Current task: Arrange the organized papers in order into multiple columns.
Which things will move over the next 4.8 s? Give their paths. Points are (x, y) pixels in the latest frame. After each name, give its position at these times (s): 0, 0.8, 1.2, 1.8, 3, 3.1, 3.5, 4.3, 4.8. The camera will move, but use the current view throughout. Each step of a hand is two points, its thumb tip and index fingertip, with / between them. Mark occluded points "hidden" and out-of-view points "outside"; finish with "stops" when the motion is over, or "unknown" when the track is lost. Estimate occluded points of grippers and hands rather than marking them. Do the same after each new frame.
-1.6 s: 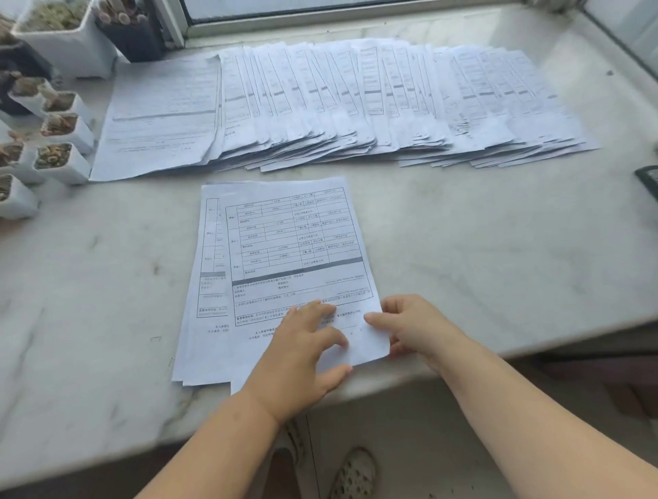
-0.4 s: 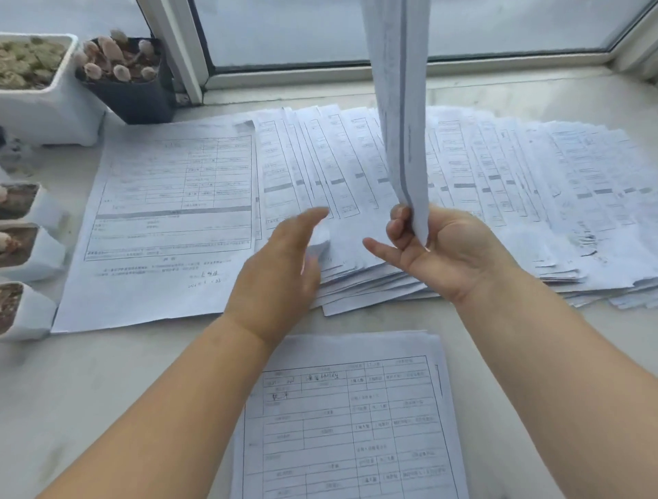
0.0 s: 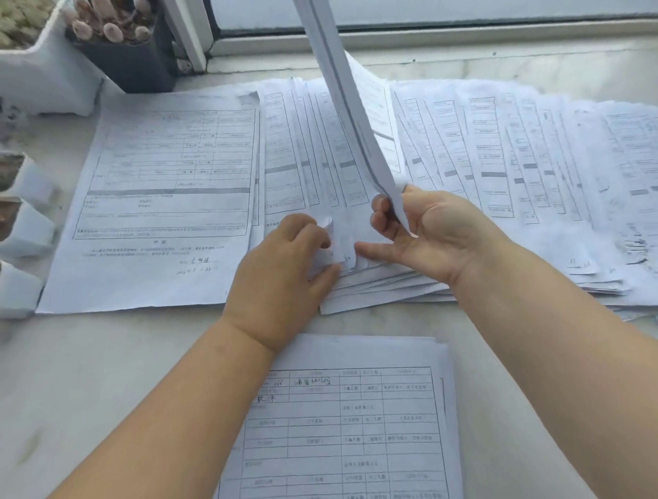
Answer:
white printed form: (355, 118) (347, 103) (410, 90) (308, 226) hidden hidden hidden hidden hidden
white printed form: (339, 453) (339, 453) (339, 453) (339, 453) (339, 453) (319, 470) (325, 472) outside outside
left hand: (336, 266)/(322, 248) (339, 258)/(330, 231) (229, 235)/(224, 212) (254, 248)/(262, 203) outside outside outside outside outside
right hand: (377, 207)/(370, 187) (368, 192)/(357, 170) (489, 179)/(464, 166) (334, 214)/(325, 204) outside outside outside outside outside

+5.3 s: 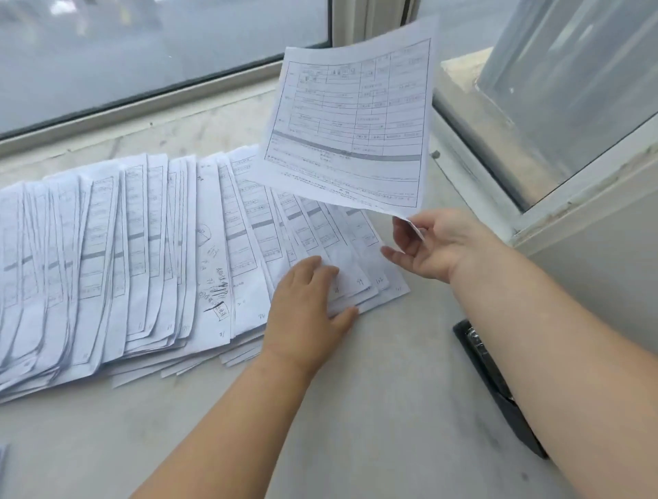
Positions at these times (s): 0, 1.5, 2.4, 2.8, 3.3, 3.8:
white printed form: (347, 129) (304, 155) (329, 144) (320, 142) (332, 144) (361, 115)
left hand: (354, 305)/(335, 268) (346, 306)/(331, 286) (317, 289)/(314, 305) (318, 268)/(302, 302) (308, 277)/(319, 236) (326, 294)/(323, 265)
right hand: (403, 229)/(395, 217) (370, 232)/(354, 217) (386, 219)/(370, 203) (386, 223)/(370, 205) (384, 225)/(370, 208) (412, 197)/(403, 172)

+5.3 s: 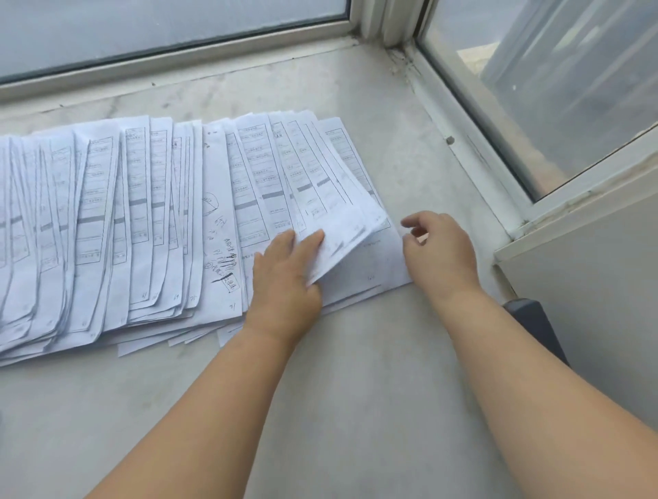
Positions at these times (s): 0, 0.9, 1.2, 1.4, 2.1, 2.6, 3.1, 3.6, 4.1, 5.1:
left hand: (304, 276)/(320, 232) outside outside outside outside outside outside outside outside outside
right hand: (413, 232)/(402, 218) outside outside outside outside outside outside outside outside outside

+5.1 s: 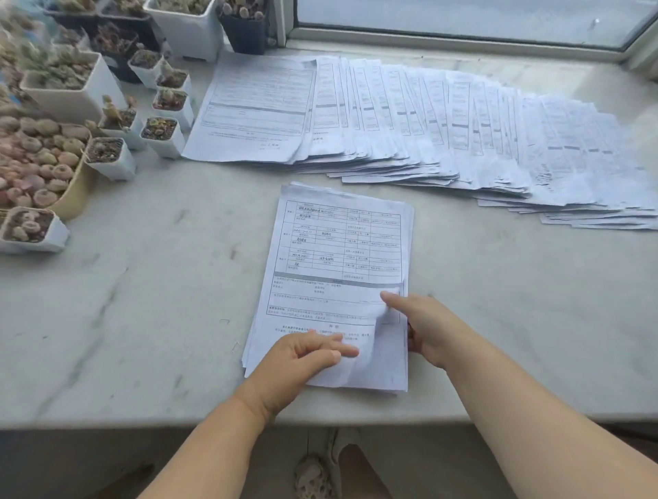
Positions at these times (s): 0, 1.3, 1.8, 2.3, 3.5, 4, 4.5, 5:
bunch of white printed forms: (337, 285) hidden (323, 70) (375, 67) hidden hidden hidden hidden
left hand: (342, 359)/(345, 373) (264, 138)/(262, 145) (280, 151)/(282, 136) (222, 110)/(229, 108) (278, 184)/(289, 185) (358, 391)/(353, 354) (356, 383)/(356, 366) (350, 357)/(352, 359)

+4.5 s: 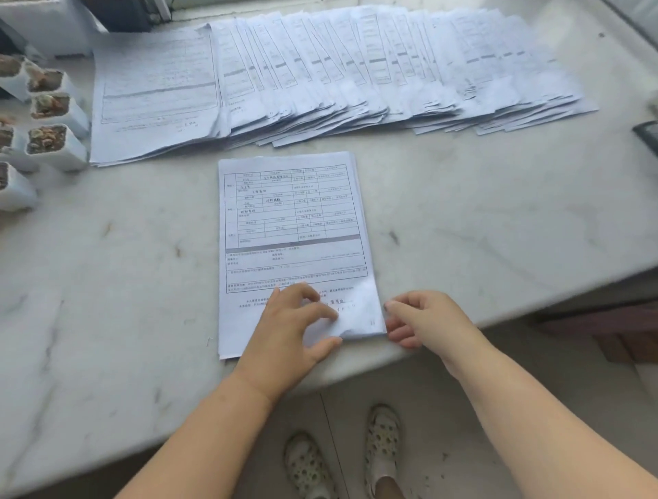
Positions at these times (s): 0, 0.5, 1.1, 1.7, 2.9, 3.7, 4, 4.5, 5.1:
thin set of white printed forms: (295, 247) (293, 246) (293, 243) (292, 247) outside (481, 22) (500, 6) (489, 8) outside
left hand: (341, 335)/(337, 321) (327, 313)/(330, 314) (315, 297)/(308, 299) (322, 312)/(335, 313) (487, 119)/(475, 98) (461, 91)/(474, 69) (485, 103)/(473, 103) (462, 92)/(466, 64) (487, 100)/(475, 98)
right hand: (390, 304)/(383, 311) (370, 309)/(382, 293) (372, 305)/(369, 281) (385, 292)/(367, 290) (541, 34)/(545, 24) (507, 69)/(500, 58) (525, 56)/(514, 46) (521, 53)/(505, 46) (539, 42)/(531, 32)

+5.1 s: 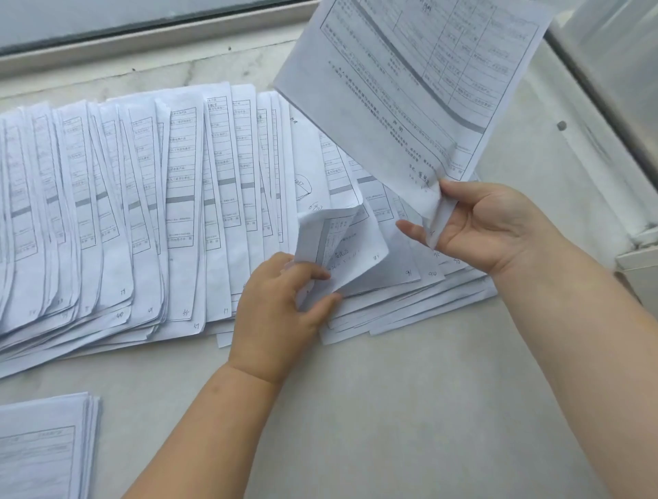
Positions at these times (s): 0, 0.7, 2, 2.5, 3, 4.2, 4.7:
thin set of white printed forms: (416, 77) (505, 107) hidden hidden hidden hidden hidden
set of white printed forms: (41, 451) (41, 451) (41, 451) (41, 451) (41, 451) (71, 470) (63, 480)
left hand: (337, 290)/(326, 274) (218, 285)/(210, 245) (269, 341)/(293, 302) outside outside outside outside
right hand: (433, 185)/(418, 168) (524, 201)/(519, 172) (439, 382)/(427, 386) outside outside outside outside

